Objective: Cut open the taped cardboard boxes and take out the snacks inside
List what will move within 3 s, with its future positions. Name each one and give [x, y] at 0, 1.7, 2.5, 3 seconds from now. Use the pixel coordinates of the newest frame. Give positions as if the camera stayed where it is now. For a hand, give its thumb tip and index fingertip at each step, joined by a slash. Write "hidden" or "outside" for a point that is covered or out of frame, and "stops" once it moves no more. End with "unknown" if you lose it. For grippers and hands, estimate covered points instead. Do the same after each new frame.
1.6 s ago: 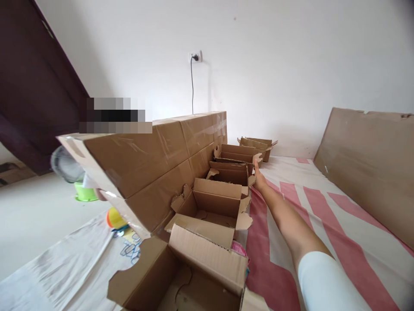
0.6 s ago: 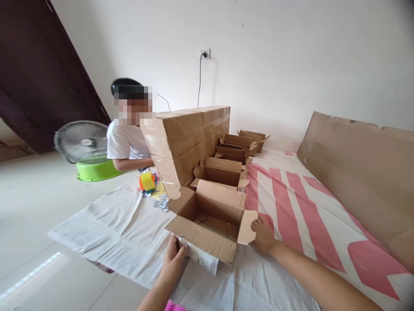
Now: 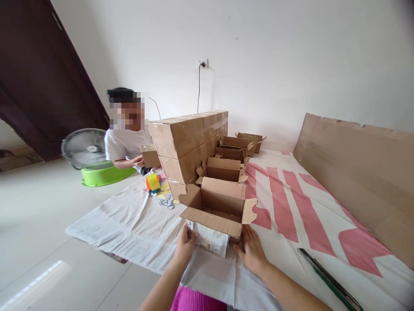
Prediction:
small taped cardboard box: [151, 156] [151, 156] [149, 222] [137, 232]
left hand: [198, 232]/[192, 234] [196, 236]/[193, 222] [161, 218]/[150, 206] [126, 227]/[122, 213]

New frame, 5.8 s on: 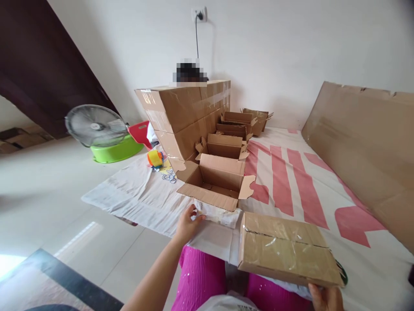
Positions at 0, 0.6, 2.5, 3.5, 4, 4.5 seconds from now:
small taped cardboard box: [286, 250] [277, 245] [273, 246] [272, 235] stops
green and black utility knife: [341, 272] [341, 272] [326, 254] [353, 243] [314, 230] [358, 226]
left hand: [204, 214]/[200, 210] [208, 239]/[204, 223] [241, 249]/[241, 239] [238, 245]/[241, 243] stops
right hand: [307, 280]/[305, 273] [303, 281]/[304, 269] [368, 261]/[320, 246] [375, 253]/[343, 227] [333, 233]/[306, 222] [383, 229]/[351, 217]

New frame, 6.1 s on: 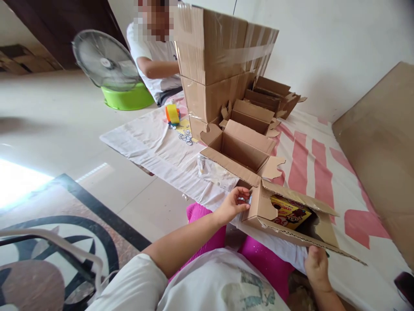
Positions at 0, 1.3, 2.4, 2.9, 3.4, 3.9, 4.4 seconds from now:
small taped cardboard box: [291, 216] [290, 216] [296, 218] [296, 218] [296, 218] [297, 231] [293, 227]
left hand: [252, 207]/[247, 193] [237, 209]/[231, 211] [254, 243]/[249, 241] [253, 243]/[248, 241] [243, 216]/[245, 210] [259, 235]/[274, 238] [258, 233]/[270, 238]
right hand: [311, 246]/[301, 252] [316, 253]/[317, 251] outside outside [381, 258]/[369, 248] [308, 242]/[301, 230] [297, 218]/[299, 209]

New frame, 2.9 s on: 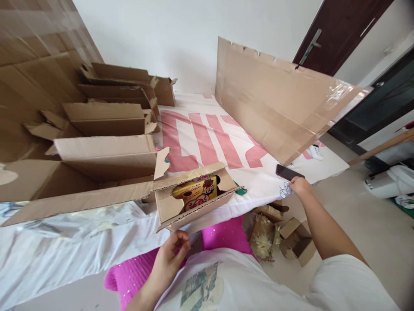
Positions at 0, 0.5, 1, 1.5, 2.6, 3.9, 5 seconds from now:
small taped cardboard box: [195, 195] [195, 195] [198, 206] [201, 202] [205, 207] [204, 213] [205, 214]
yellow snack pack: [196, 192] [196, 192] [194, 192] [197, 193] [250, 153] [223, 168] [223, 168]
left hand: [190, 241]/[188, 244] [148, 239]/[150, 230] [169, 242]/[182, 231] [166, 242]/[180, 234] [163, 254]/[177, 249] [171, 243]/[175, 211] [177, 241]/[173, 210]
right hand: [288, 183]/[290, 182] [250, 176]/[247, 174] [209, 207]/[207, 199] [207, 190]/[205, 182] [254, 161]/[259, 152] [230, 185]/[225, 186] [221, 183]/[208, 186]

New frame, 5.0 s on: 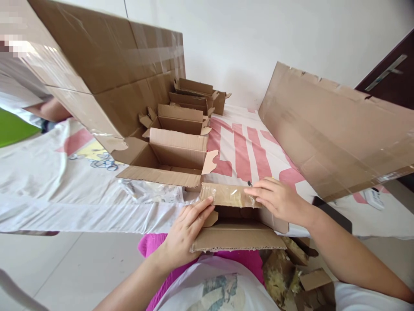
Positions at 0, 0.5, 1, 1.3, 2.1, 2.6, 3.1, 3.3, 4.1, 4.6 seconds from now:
small taped cardboard box: [239, 220] [240, 218] [240, 219] [240, 217] [242, 214] [240, 210] [241, 210] [239, 209] stops
left hand: [210, 234]/[216, 206] [210, 234]/[215, 205] [209, 233]/[215, 205] [205, 232]/[215, 206] [207, 230]/[218, 203] [213, 227]/[217, 200] [214, 228]/[218, 200] [213, 226]/[217, 199] [211, 220]/[217, 196] [210, 220]/[217, 196]
right hand: [259, 196]/[247, 195] [262, 200]/[259, 206] [264, 197]/[255, 198] [261, 202]/[255, 208] [250, 193]/[243, 188] [237, 197]/[235, 186] [237, 188]/[236, 189] [240, 185]/[239, 187] [244, 190]/[242, 193] [237, 192]/[239, 194]

